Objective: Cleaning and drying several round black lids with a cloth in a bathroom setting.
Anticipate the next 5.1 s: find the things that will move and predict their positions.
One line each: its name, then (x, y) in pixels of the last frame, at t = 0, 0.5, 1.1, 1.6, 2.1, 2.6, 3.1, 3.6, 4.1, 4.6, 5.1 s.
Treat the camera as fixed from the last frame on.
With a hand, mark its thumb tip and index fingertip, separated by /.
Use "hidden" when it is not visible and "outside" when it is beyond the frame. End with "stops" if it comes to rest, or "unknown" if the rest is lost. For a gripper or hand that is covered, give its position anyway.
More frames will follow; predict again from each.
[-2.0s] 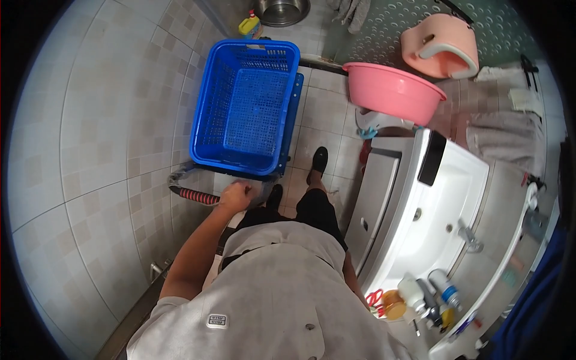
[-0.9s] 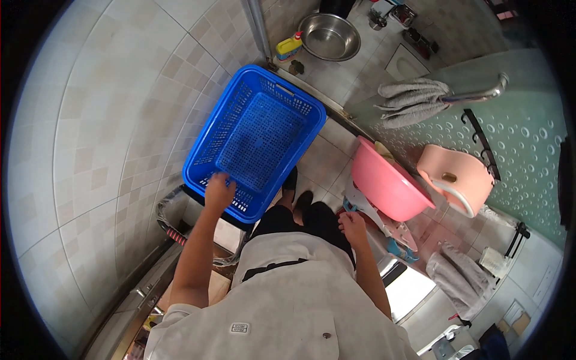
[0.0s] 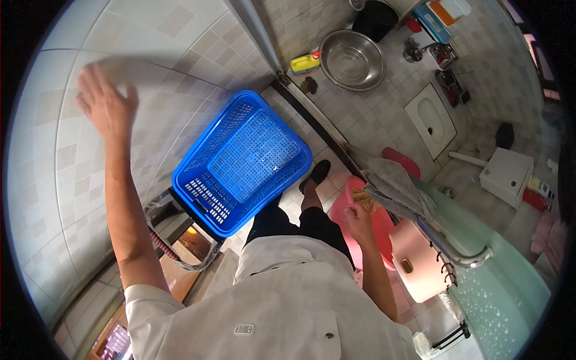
left hand: (124, 78)/(96, 61) (126, 76)/(99, 58) (134, 77)/(105, 60) (281, 79)/(269, 64) (292, 56)/(287, 53) (249, 68)/(244, 71) (306, 42)/(301, 48) (313, 46)/(309, 51) (360, 103)/(357, 109) (343, 120)/(326, 126) (298, 143)/(292, 152)
right hand: (347, 209)/(346, 210) (355, 208)/(354, 208) (383, 184)/(379, 177) (425, 133)/(424, 127) (407, 134)/(406, 140) (387, 144)/(383, 146) (392, 164)/(396, 168) (419, 139)/(418, 143) (467, 108)/(469, 110) (462, 83)/(462, 87) (473, 85)/(473, 89)

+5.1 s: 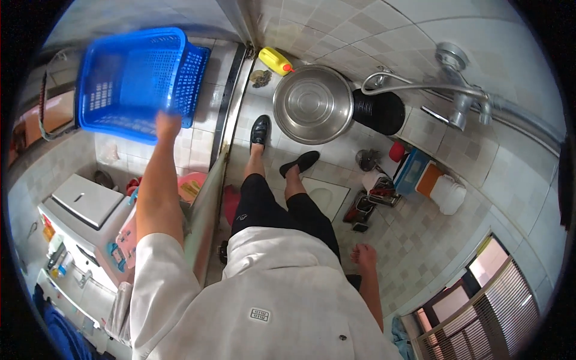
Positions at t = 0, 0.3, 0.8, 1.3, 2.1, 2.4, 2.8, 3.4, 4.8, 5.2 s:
blue plastic basket: (140, 85) (142, 86) (153, 86) (171, 89) (179, 91) (181, 91) (183, 100) stops
blue platform trolley with metal handle: (72, 94) (75, 94) (80, 93) (90, 89) (98, 88) (98, 87) (194, 181) stops
dark pink plastic stool: (230, 203) (230, 203) (230, 203) (230, 203) (230, 203) (230, 203) (234, 208) (239, 215) (246, 195) (264, 180)
left hand: (177, 114)/(168, 114) (176, 113)/(170, 115) (187, 117)/(185, 118) (212, 126)/(212, 125) (227, 131)/(222, 127) (232, 135)/(223, 124) (279, 140)/(275, 132) (294, 134)/(291, 128) (307, 122)/(307, 112) (308, 121)/(305, 111)
right hand: (359, 244)/(356, 246) (355, 247)/(353, 248) (349, 240)/(347, 242) (345, 239)/(343, 241) (339, 234)/(338, 237) (328, 211)/(327, 213) (304, 193)/(305, 199) (254, 199)/(256, 202) (250, 186)/(251, 195) (264, 176)/(266, 178)

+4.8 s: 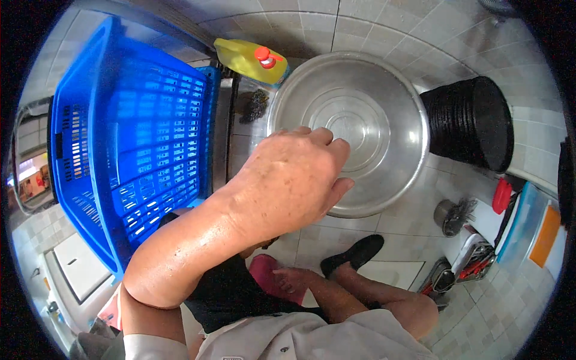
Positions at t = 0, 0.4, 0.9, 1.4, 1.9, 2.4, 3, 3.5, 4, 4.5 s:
dark pink plastic stool: (273, 277) (295, 260) hidden hidden hidden hidden hidden hidden hidden hidden
grey towel: (95, 346) (95, 346) (95, 346) hidden hidden hidden (64, 286) (437, 314) (487, 277) outside
left hand: (340, 182)/(337, 152) (342, 178)/(330, 151) (328, 194)/(341, 180) (305, 152)/(304, 134) (294, 120)/(288, 83) unknown
right hand: (274, 270)/(277, 281) (292, 258)/(296, 258) (113, 324)/(117, 315) (94, 351)/(82, 345) unknown

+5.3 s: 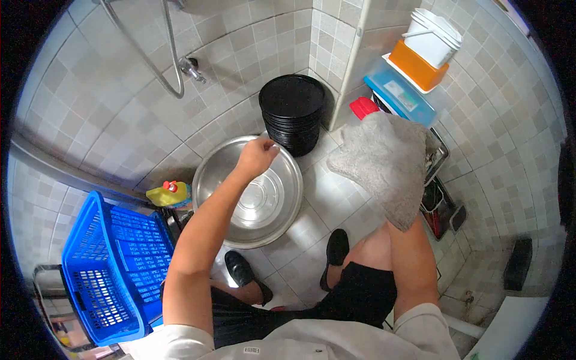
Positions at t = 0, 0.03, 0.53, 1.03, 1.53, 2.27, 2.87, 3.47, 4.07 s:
grey towel: (383, 165) (382, 164) (364, 160) (365, 170) (350, 151) (277, 156) (293, 164) (262, 187) (267, 201)
round black lid: (292, 96) (292, 96) (291, 97) (282, 110) (241, 156) (228, 188) (223, 177) (200, 149) (186, 155)
left hand: (279, 150)/(274, 146) (279, 146)/(274, 141) (286, 124)/(286, 119) (283, 127)/(283, 124) (231, 155)/(221, 150) (232, 191)/(219, 188) (191, 174)/(191, 165) (152, 173)/(164, 162) (154, 166)/(162, 161)
right hand: (344, 173)/(340, 154) (344, 169)/(340, 150) (345, 166)/(338, 147) (350, 183)/(343, 163) (317, 174)/(308, 154) (251, 167)/(244, 153) (284, 160)/(279, 137) (274, 150)/(264, 142) (266, 177)/(265, 163)

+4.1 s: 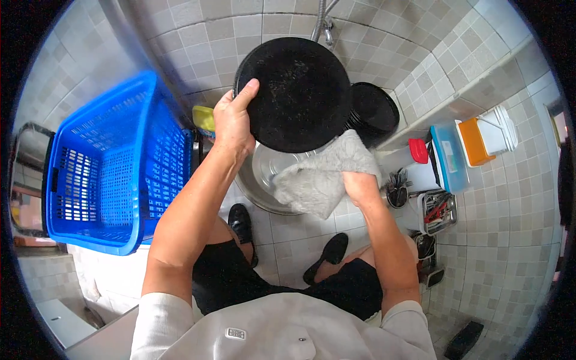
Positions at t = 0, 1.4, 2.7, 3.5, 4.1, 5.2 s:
grey towel: (326, 177) (359, 169) (323, 165) (346, 145) (325, 185) (342, 164)
round black lid: (292, 94) (326, 116) (302, 133) (319, 172) (302, 137) (305, 140)
left hand: (261, 83)/(265, 83) (280, 101)/(279, 106) (281, 113)/(310, 125) (315, 145)/(322, 145) (281, 119)/(290, 120) (292, 114)/(300, 124)
right hand: (339, 157)/(341, 144) (377, 144)/(368, 133) (299, 201)/(296, 166) (321, 167)/(320, 138) (306, 196)/(304, 184) (325, 180)/(322, 168)

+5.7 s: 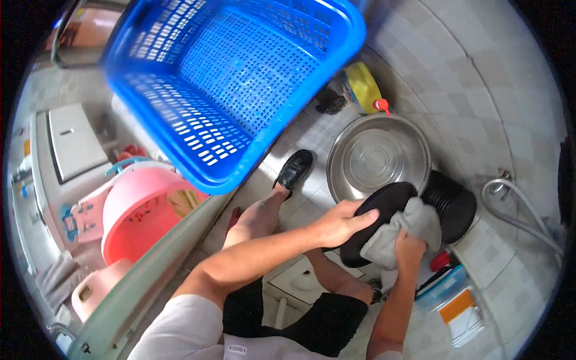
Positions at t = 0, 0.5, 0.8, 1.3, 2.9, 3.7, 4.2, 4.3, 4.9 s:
grey towel: (405, 232) (396, 288) (393, 274) (383, 266) hidden hidden (376, 300) (375, 299) (385, 307)
round black lid: (378, 220) (259, 50) (231, 35) (230, 38) (281, 50) hidden hidden hidden hidden
round black lid: (457, 214) (457, 214) (457, 214) (457, 214) (457, 214) (455, 211) (457, 214) (457, 214) (468, 251)
left hand: (377, 215)/(383, 216) (182, 77)/(202, 64) (216, 46)/(221, 44) (224, 48)/(225, 45) (424, 235)/(426, 230) (432, 217)/(434, 216) (435, 220)/(437, 219) (435, 219)/(437, 218) (452, 240)/(459, 240)
right hand: (404, 229)/(410, 217) (415, 283)/(418, 273) (408, 272)/(408, 266) (402, 264)/(400, 252) unknown

